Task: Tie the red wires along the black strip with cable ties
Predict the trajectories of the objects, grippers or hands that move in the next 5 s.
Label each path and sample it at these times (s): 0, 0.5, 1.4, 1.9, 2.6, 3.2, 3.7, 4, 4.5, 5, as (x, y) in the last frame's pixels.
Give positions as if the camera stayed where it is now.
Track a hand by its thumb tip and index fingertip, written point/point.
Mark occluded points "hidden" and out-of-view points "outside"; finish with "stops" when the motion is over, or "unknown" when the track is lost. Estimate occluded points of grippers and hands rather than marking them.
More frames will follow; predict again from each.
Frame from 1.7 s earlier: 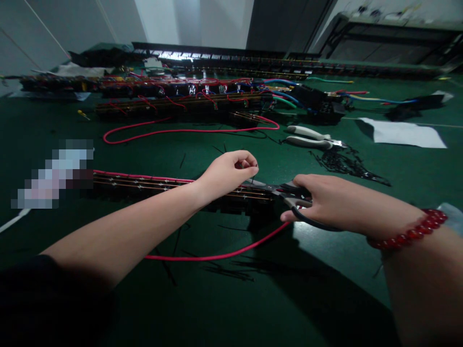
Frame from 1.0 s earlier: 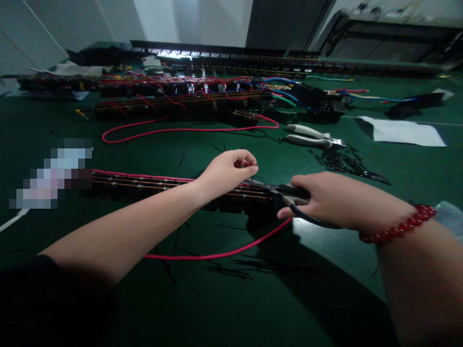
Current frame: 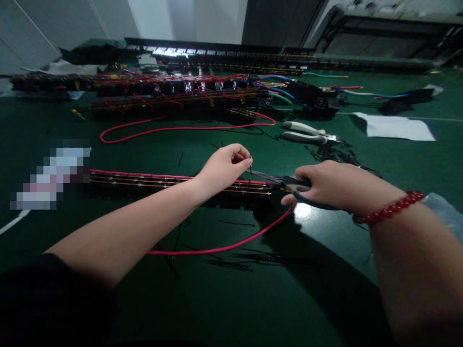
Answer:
grey-handled scissors: (283, 181) (288, 163) (282, 169) (282, 169) (265, 163) stops
left hand: (251, 160)/(251, 162) (244, 158)/(244, 156) (246, 161)/(247, 159) (246, 161)/(246, 159) (247, 164)/(248, 163) (248, 165)/(249, 165) (249, 167)/(250, 167) (249, 167)/(251, 169) (258, 185)/(245, 190) (241, 237)/(242, 236)
right hand: (280, 199)/(302, 193) (297, 174)/(302, 170) (292, 175)/(291, 173) (292, 175)/(292, 174) (265, 212)/(263, 216) (259, 222)/(257, 229) (264, 187)/(258, 189) (260, 183)/(260, 180) (262, 184)/(264, 178) (270, 177)/(267, 174)

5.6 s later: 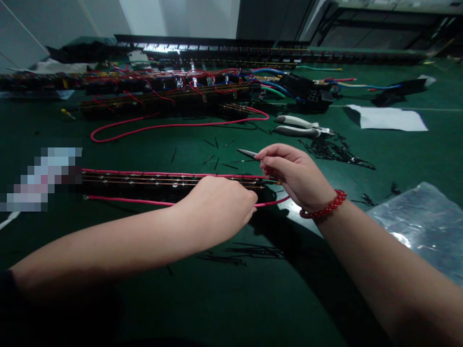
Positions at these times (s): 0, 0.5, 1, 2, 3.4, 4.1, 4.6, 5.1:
long red wire: (287, 198) (287, 192) (279, 184) (262, 183) (262, 190) (259, 189) (290, 192) (291, 191)
left hand: (255, 204)/(240, 207) (259, 191)/(239, 175) (253, 185)/(228, 171) (250, 183)/(227, 172) (246, 185)/(237, 180) (246, 187)/(240, 178) stops
right hand: (261, 162)/(257, 159) (272, 157)/(266, 156) (266, 175)/(257, 159) (265, 188)/(257, 171) (265, 193)/(259, 180) (262, 190)/(259, 182) (266, 172)/(256, 170) (260, 173)/(249, 167)

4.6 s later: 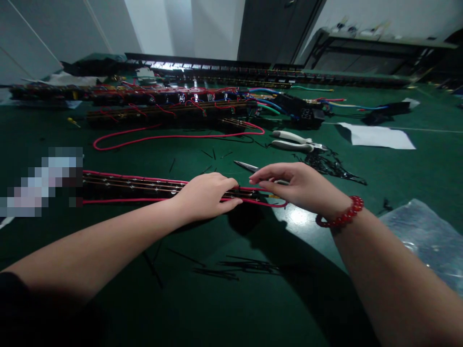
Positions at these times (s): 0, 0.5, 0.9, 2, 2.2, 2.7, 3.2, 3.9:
long red wire: (283, 204) (283, 204) (284, 203) (284, 203) (284, 204) (283, 204) (279, 203) (272, 205)
black cable tie: hidden hidden hidden hidden hidden (256, 173) (248, 179) (250, 174)
left hand: (240, 199)/(235, 189) (238, 200)/(235, 189) (240, 200)/(235, 191) (239, 198)/(252, 171) (240, 199)/(251, 172) (240, 198)/(239, 173) (240, 198)/(237, 179) (239, 198)/(239, 180)
right hand: (258, 185)/(249, 182) (253, 186)/(243, 179) (255, 181)/(256, 175) (254, 177)/(259, 171) (251, 176)/(255, 173) (257, 168)/(259, 163) (246, 169)/(252, 164) (249, 167)/(255, 162)

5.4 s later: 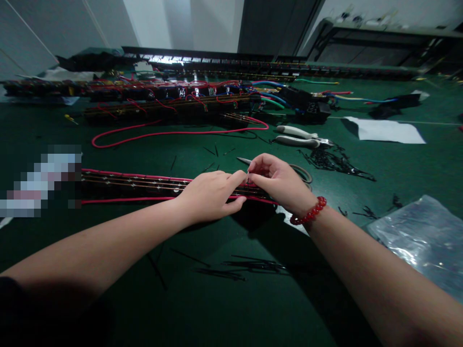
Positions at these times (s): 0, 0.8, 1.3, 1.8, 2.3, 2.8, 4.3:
black cable tie: (247, 180) (246, 179) (246, 180) (246, 180) (246, 181) (245, 184) (244, 192)
left hand: (242, 196)/(242, 182) (242, 203)/(252, 205) (243, 204)/(249, 205) (246, 201)/(249, 203) (245, 204)/(246, 205) (250, 204)/(253, 207) (241, 198)/(238, 185)
right hand: (246, 177)/(249, 171) (246, 181)/(247, 176) (246, 181)/(247, 177) (247, 181)/(247, 178) (248, 182)/(248, 177) (245, 186)/(247, 182) (246, 193)/(262, 192)

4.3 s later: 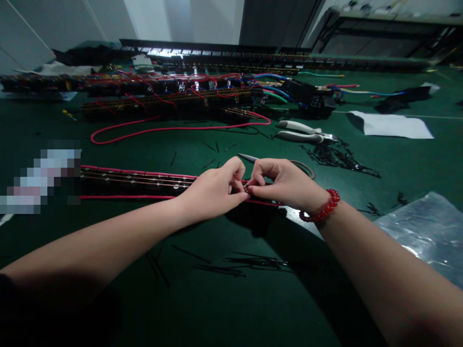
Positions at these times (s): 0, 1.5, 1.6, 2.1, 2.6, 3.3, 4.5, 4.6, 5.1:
long red wire: (275, 203) (258, 200) (258, 201) (250, 197) stops
left hand: (242, 194)/(239, 181) (245, 190)/(235, 177) (244, 190)/(237, 177) (238, 188)/(248, 183) (233, 189)/(247, 182) (238, 188)/(246, 184) (237, 189)/(244, 176) (237, 187)/(246, 177) (239, 190)/(241, 186)
right hand: (248, 189)/(264, 188) (251, 190)/(263, 192) (251, 189)/(264, 193) (254, 192)/(262, 197) (251, 195)/(255, 198) stops

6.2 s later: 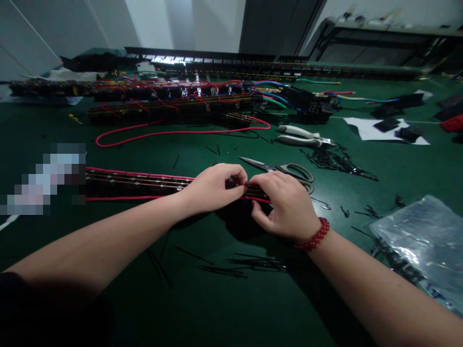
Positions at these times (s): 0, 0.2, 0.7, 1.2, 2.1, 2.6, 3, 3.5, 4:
long red wire: (267, 201) (267, 201) (268, 200) (268, 200) (259, 199) (255, 197) (255, 197) (269, 201) (269, 201)
left hand: (242, 186)/(243, 187) (244, 185)/(243, 186) (247, 184)/(245, 184) (246, 184)/(247, 184) (248, 187)/(248, 186) (241, 198)/(243, 183) (239, 195)/(244, 186) (243, 195)/(243, 187) (243, 196)/(241, 185)
right hand: (254, 201)/(249, 186) (253, 200)/(249, 187) (253, 197)/(249, 185) (253, 198)/(248, 186) (249, 198)/(246, 193) (250, 199)/(244, 198) (251, 200)/(243, 196) (254, 198)/(253, 187) (253, 198)/(252, 187)

